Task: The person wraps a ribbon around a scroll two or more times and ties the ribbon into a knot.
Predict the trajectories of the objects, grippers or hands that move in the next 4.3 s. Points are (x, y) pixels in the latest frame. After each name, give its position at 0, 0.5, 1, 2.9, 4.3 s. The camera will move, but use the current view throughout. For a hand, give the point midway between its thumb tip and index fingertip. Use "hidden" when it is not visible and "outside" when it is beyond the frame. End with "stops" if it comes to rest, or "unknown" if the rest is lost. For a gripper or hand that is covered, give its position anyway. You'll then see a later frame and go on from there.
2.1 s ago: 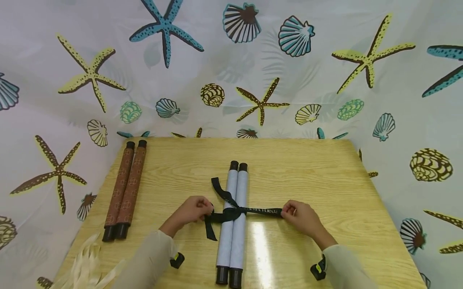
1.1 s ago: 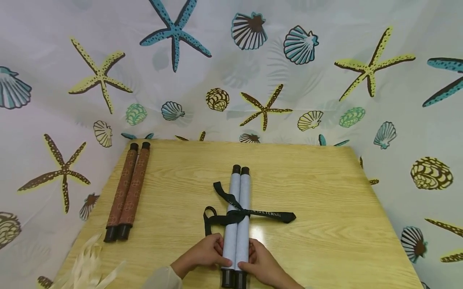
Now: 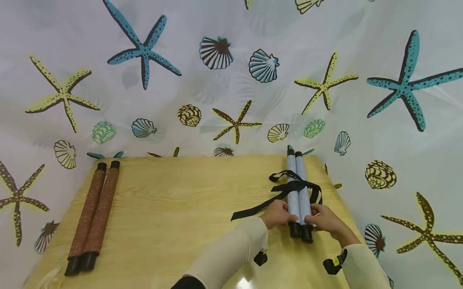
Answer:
cream ribbon: hidden hidden (53, 275) outside (145, 273)
left hand: (292, 214) (306, 217) (311, 229) outside outside
right hand: (303, 209) (314, 209) (317, 211) (205, 244) (197, 239)

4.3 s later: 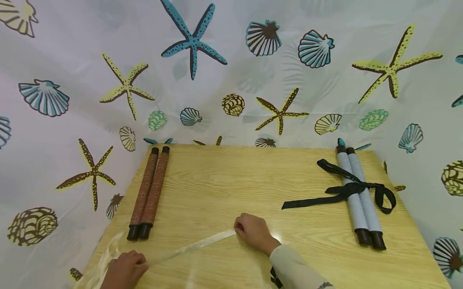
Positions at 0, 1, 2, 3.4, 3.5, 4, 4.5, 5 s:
reddish-brown scroll: (150, 190) (150, 190) (150, 190) (211, 220) (215, 223) (220, 227) stops
cream ribbon: (190, 248) (219, 235) (230, 231) (228, 231) (231, 231) (237, 230) (238, 230) (239, 225)
left hand: (154, 261) (137, 249) unknown
right hand: (236, 225) (315, 219) (333, 212) (320, 221) (319, 221) (318, 222) (310, 216) (317, 184)

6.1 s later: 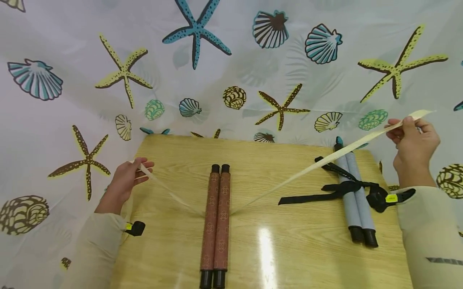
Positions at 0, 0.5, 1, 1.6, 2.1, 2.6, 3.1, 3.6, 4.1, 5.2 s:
cream ribbon: (235, 213) (234, 213) (238, 214) (236, 213) (218, 126) (220, 132) (218, 129) (219, 128) (215, 133) (214, 171)
left hand: (151, 156) (142, 139) (155, 117) (216, 105) (222, 117) (220, 126) (221, 122) (217, 122) (185, 124) (78, 143)

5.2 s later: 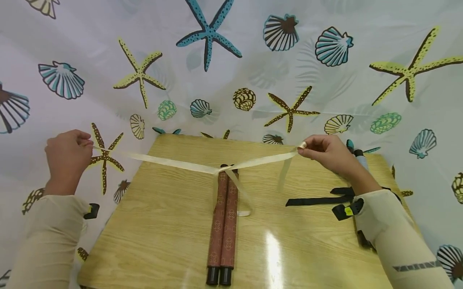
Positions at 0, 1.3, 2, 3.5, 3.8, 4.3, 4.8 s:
cream ribbon: (223, 169) (232, 204) (230, 204) (226, 207) stops
left hand: (96, 140) (144, 182) (214, 200) (178, 196) (171, 196) (179, 186) (204, 181)

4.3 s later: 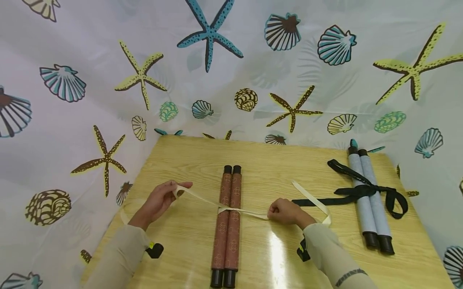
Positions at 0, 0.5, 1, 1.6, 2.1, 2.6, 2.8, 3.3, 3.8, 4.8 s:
left hand: (181, 187) (206, 183) (210, 185) (213, 185) (217, 187) (229, 183) (228, 180) (225, 188) (181, 201) outside
right hand: (270, 213) (292, 199) (311, 197) (256, 171) (228, 176) (234, 185) (235, 184) (238, 183) (241, 180) (240, 177)

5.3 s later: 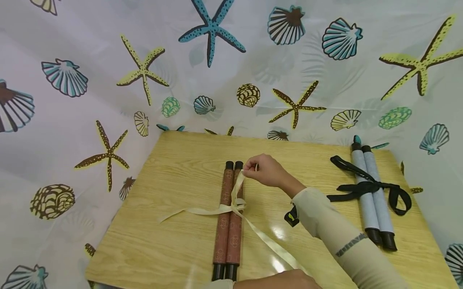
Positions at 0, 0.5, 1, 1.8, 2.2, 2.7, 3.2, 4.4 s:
cream ribbon: (234, 207) (233, 206) (231, 204) (227, 209) (228, 213) (227, 216) (231, 208) (233, 203)
right hand: (245, 173) (242, 175) (238, 175) (239, 204) (235, 213) (234, 218) (244, 207) (274, 198)

